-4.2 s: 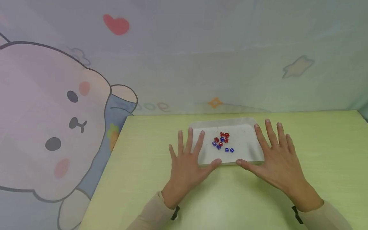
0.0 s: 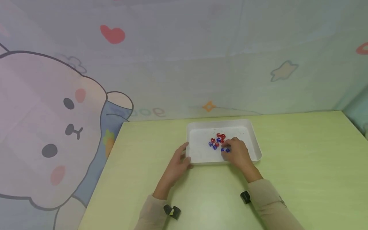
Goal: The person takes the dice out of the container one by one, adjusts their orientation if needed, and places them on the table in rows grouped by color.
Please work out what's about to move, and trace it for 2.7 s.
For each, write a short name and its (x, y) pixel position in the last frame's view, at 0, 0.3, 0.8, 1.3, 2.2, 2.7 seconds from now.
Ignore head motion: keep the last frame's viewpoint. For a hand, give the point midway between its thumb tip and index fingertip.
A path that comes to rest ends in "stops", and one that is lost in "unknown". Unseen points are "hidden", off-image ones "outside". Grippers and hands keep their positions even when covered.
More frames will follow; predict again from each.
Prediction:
small blue die: (223, 150) (223, 150) (223, 150) (216, 151) (198, 170) (197, 175)
right hand: (219, 148) (220, 148) (220, 148) (214, 150) (197, 168) (196, 173)

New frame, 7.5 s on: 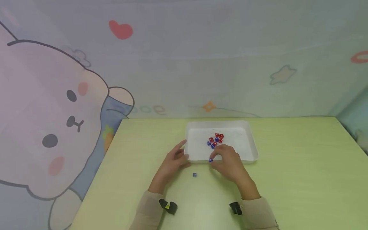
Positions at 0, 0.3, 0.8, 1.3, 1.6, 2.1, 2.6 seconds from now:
small blue die: (211, 160) (207, 166) (204, 174) stops
right hand: (209, 160) (205, 165) (202, 172) (203, 173) (203, 172) (205, 156) (213, 142)

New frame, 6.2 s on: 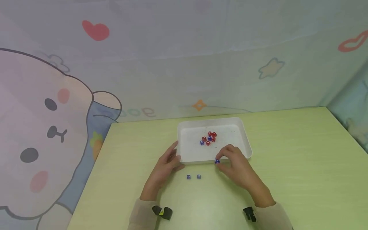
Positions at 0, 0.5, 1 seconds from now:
blue die: (217, 161) (210, 172) (211, 175)
right hand: (213, 161) (209, 170) (209, 172)

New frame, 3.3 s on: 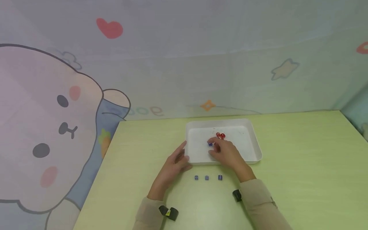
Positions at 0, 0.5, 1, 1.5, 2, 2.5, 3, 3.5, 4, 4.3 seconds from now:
blue die: (210, 144) (210, 144) (212, 147) (212, 150) (212, 152) (212, 152) (219, 150) (230, 156) (232, 167) (233, 172)

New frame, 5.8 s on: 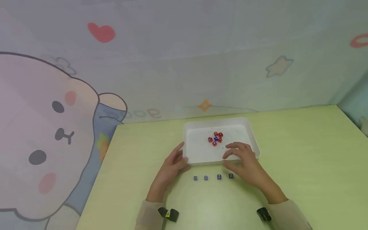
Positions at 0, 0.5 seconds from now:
right hand: (220, 160) (222, 139)

